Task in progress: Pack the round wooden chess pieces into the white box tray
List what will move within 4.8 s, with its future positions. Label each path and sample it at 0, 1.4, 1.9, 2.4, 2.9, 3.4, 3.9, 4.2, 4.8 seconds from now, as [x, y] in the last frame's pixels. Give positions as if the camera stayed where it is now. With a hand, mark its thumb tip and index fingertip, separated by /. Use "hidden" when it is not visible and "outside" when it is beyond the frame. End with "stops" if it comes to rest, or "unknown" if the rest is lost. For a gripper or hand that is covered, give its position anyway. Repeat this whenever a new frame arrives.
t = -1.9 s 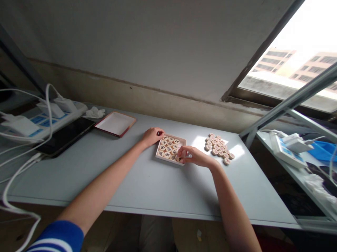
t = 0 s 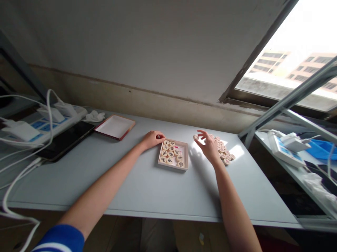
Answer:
round wooden chess piece: [179, 158] [179, 158] [182, 156] [201, 148] hidden hidden hidden hidden hidden
round wooden chess piece: [180, 165] [180, 165] [180, 165] [180, 165] [180, 162] [181, 151] [201, 152] hidden hidden
right hand: [195, 138]/[194, 133] [192, 147]/[189, 144] [181, 158]/[179, 154] [201, 146]/[200, 146] [180, 163]/[177, 162] [181, 153]/[178, 152] [203, 149]/[201, 149] [188, 146]/[183, 142] [176, 151]/[173, 146]

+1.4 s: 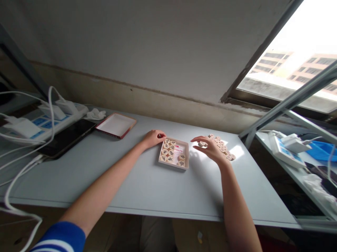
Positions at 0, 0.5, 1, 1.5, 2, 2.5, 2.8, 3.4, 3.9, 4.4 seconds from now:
round wooden chess piece: [182, 157] [183, 155] [202, 148] hidden hidden hidden hidden hidden hidden hidden
round wooden chess piece: [181, 163] [181, 163] [181, 163] [182, 162] [183, 150] [202, 152] hidden hidden hidden hidden
round wooden chess piece: [173, 143] [173, 143] [173, 143] [173, 143] [173, 143] [173, 143] [173, 143] [176, 147] [192, 143] hidden
right hand: [193, 146]/[191, 143] [182, 157]/[180, 154] [203, 145]/[202, 146] [181, 162]/[178, 161] [182, 153]/[179, 151] [204, 149]/[202, 149] [189, 146]/[184, 141] [177, 150]/[174, 145] [193, 143]/[192, 139] [190, 145]/[187, 144]

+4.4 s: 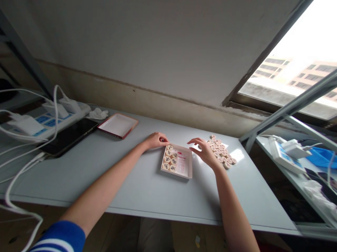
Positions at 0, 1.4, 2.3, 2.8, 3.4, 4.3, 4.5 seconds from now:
round wooden chess piece: [174, 161] [174, 161] [174, 161] [172, 158] [184, 149] hidden hidden
round wooden chess piece: [173, 168] [173, 168] [173, 168] [173, 168] [173, 168] [170, 163] [191, 152]
right hand: [191, 148]/[188, 146] [210, 134]/[208, 134] [202, 144]/[196, 138] [176, 164]/[171, 163] [182, 152]/[179, 146] [171, 166]/[168, 166] [190, 155]/[188, 150]

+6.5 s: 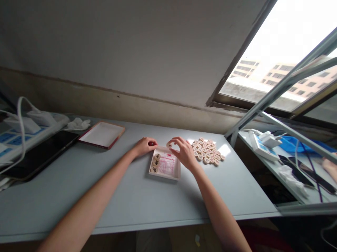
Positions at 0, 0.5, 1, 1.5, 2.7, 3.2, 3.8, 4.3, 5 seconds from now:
round wooden chess piece: [170, 146] [189, 145] hidden hidden hidden hidden hidden hidden hidden
round wooden chess piece: [157, 157] [157, 157] [157, 156] [186, 147] hidden hidden hidden hidden hidden
round wooden chess piece: [156, 162] [156, 162] [156, 162] [156, 162] [179, 152] [189, 155] hidden hidden hidden
round wooden chess piece: [154, 169] [154, 169] [154, 169] [154, 169] [154, 169] [154, 169] [154, 169] [178, 154] [190, 152]
right hand: [170, 148]/[169, 143] [189, 146]/[188, 146] [160, 160]/[155, 155] [186, 148]/[184, 147] [178, 152]/[175, 152] [189, 155]/[186, 156] [164, 166]/[159, 160] [177, 157]/[175, 153] [187, 152]/[187, 151]

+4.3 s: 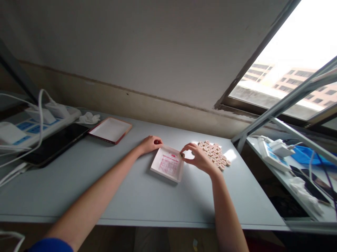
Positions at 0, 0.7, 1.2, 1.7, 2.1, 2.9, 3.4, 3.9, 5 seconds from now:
white box tray: [167, 165] [167, 165] [167, 165] [166, 164] [165, 156] [165, 154] [166, 159] [165, 161] [165, 161]
folded red-printed chessboard sheet: [168, 165] [168, 165] [168, 165] [167, 165] [189, 159] [191, 172] [189, 162] [170, 157] [166, 161]
round wooden chess piece: [183, 155] [194, 154] hidden hidden hidden hidden hidden hidden hidden
left hand: [162, 145]/[162, 146] [162, 144]/[162, 146] [162, 145]/[162, 146] [162, 144]/[162, 145] [158, 139]/[160, 141] [155, 132]/[158, 136] [161, 141]/[163, 141] [164, 143]/[164, 138] [165, 151]/[167, 150]
right hand: [181, 157]/[180, 154] [192, 154]/[191, 153] [189, 150]/[187, 142] [169, 166]/[164, 153] [186, 158]/[184, 159] [191, 165]/[191, 161] [190, 154]/[189, 154] [177, 152]/[174, 143] [176, 155]/[175, 155]

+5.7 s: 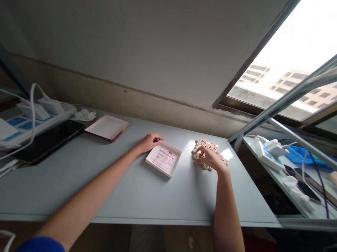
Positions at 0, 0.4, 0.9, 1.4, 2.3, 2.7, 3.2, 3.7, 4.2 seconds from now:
white box tray: [164, 160] [164, 160] [170, 163] stops
round wooden chess piece: [196, 157] [194, 157] [178, 148] [166, 151] stops
round wooden chess piece: hidden hidden hidden hidden [185, 146] [169, 152] stops
left hand: [162, 141]/[165, 141] [162, 141]/[162, 142] [164, 145]/[163, 145] [166, 145]/[164, 145] [167, 159]/[171, 148] [168, 159]/[171, 144] stops
right hand: [198, 159]/[197, 154] [199, 159]/[196, 154] [178, 152]/[177, 147] [167, 154]/[166, 150] [185, 148]/[185, 146] [170, 155]/[168, 151] [171, 154]/[172, 154] [177, 156]/[176, 151] [176, 155]/[174, 149]

